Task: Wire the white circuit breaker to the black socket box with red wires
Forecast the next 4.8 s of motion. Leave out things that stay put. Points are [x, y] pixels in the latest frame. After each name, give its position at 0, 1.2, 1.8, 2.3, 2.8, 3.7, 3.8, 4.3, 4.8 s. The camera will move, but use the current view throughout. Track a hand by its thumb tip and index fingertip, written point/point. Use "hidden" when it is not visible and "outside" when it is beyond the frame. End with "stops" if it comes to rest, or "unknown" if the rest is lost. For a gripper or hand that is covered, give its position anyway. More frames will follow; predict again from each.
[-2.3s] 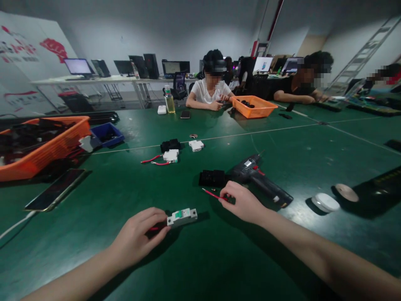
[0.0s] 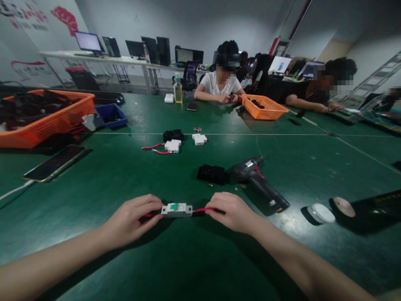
white circuit breaker with green switch: [177, 210] [175, 209] [174, 206] [174, 206] [173, 206] [166, 200] stops
red wire with ring terminal: [203, 210] [201, 212] [204, 204] [204, 205] [197, 193] stops
black and red cordless drill: [256, 179] [256, 179] [256, 179] [256, 179] [253, 173] [259, 173] [267, 165] [287, 235] [251, 244]
left hand: [158, 215]/[166, 210] [158, 214]/[166, 209] [157, 212]/[163, 206] [155, 213]/[163, 202] [156, 212]/[163, 206] [152, 205]/[159, 200] [151, 205]/[158, 200] stops
right hand: [208, 212]/[206, 213] [203, 214]/[203, 215] [213, 213]/[210, 198] [213, 209]/[210, 195] [251, 175]/[265, 183] [252, 173]/[256, 174] [259, 166]/[259, 167] [272, 259]/[245, 245] [231, 273]/[225, 263]

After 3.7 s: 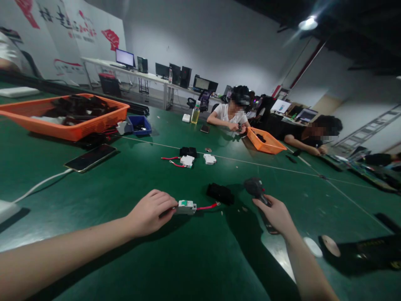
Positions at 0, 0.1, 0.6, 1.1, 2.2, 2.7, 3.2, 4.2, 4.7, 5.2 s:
red wire with ring terminal: [208, 207] [208, 207] [208, 207] [208, 207] [208, 207] [208, 207] [208, 207] [208, 207] [215, 207] [204, 216]
black and red cordless drill: [261, 199] [270, 194] [286, 238] [262, 245] [256, 242] [256, 242] [265, 193] [269, 211] stops
left hand: [174, 209]/[179, 206] [173, 210]/[178, 206] [173, 211]/[178, 208] [174, 211]/[177, 209] [173, 210]/[177, 209] [173, 210]/[177, 208] [173, 212]/[177, 208] [175, 213]/[180, 201] [202, 214]/[206, 206] [188, 215]/[191, 211]
right hand: [256, 198]/[258, 200] [263, 193]/[262, 194] [277, 249]/[256, 247] [249, 259]/[239, 262] [241, 262]/[235, 260] [247, 258]/[234, 254] [258, 204]/[262, 199] [230, 212]/[226, 201] [240, 212]/[236, 206] [239, 209]/[235, 207]

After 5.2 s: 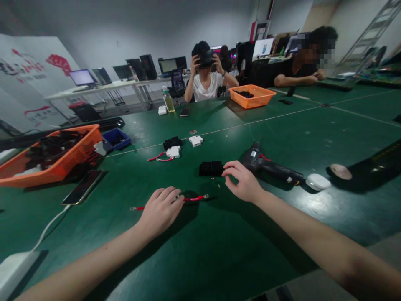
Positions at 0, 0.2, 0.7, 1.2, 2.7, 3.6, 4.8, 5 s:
red wire with ring terminal: [196, 198] [191, 202] [186, 197] [181, 190] stops
black socket box: [211, 169] [211, 169] [211, 169] [211, 169] [211, 169] [211, 169] [218, 191] [217, 192]
left hand: [182, 203]/[184, 199] [178, 205]/[182, 199] [176, 203]/[181, 200] [176, 198]/[178, 196] [173, 194]/[177, 192] stops
right hand: [228, 178]/[223, 178] [223, 181]/[218, 181] [217, 188]/[210, 183] [220, 190]/[213, 184] [222, 189]/[220, 188] [225, 180]/[224, 175] [224, 176]/[229, 180] [222, 176]/[227, 181]

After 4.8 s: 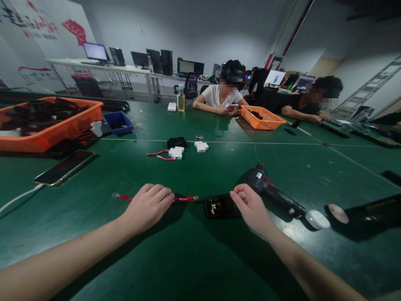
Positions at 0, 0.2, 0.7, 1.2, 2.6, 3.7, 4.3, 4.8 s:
black socket box: [220, 207] [218, 208] [214, 205] [216, 203] [216, 206] [212, 206] [211, 206] [209, 209]
right hand: [231, 193]/[234, 198] [228, 192]/[231, 198] [225, 193]/[228, 199] [228, 192]/[229, 199] [228, 192]/[228, 199] [226, 193]/[225, 200] stops

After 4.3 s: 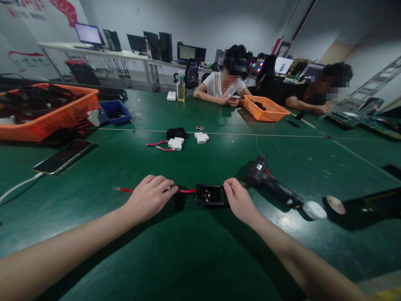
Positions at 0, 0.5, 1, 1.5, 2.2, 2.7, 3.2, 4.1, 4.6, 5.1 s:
black socket box: [211, 196] [208, 198] [207, 198] [208, 198] [208, 200] [209, 200] [203, 199] stops
small metal screw: hidden hidden hidden hidden hidden hidden hidden [231, 182] [220, 166] [197, 172]
right hand: [225, 183]/[224, 189] [223, 185]/[222, 191] [221, 189]/[221, 190] [220, 191]/[220, 192] [219, 191]/[221, 198] [230, 194]/[224, 191] [231, 190]/[234, 189] [233, 185]/[231, 182] [222, 170]/[222, 168] [200, 174]/[195, 171]

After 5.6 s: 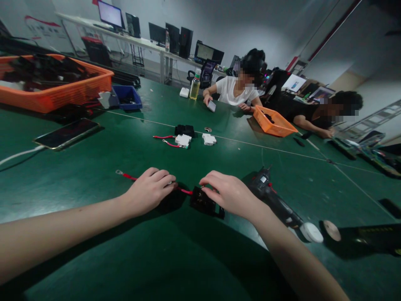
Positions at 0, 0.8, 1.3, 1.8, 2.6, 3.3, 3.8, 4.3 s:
black and red cordless drill: [273, 198] [273, 198] [273, 198] [273, 198] [273, 198] [268, 194] [265, 191] [288, 198]
right hand: [204, 189]/[201, 186] [201, 195]/[200, 195] [200, 193]/[200, 194] [200, 195]/[200, 195] [203, 214]/[198, 197] [238, 191]/[236, 174] [261, 198]/[268, 195] [275, 192]/[272, 196]

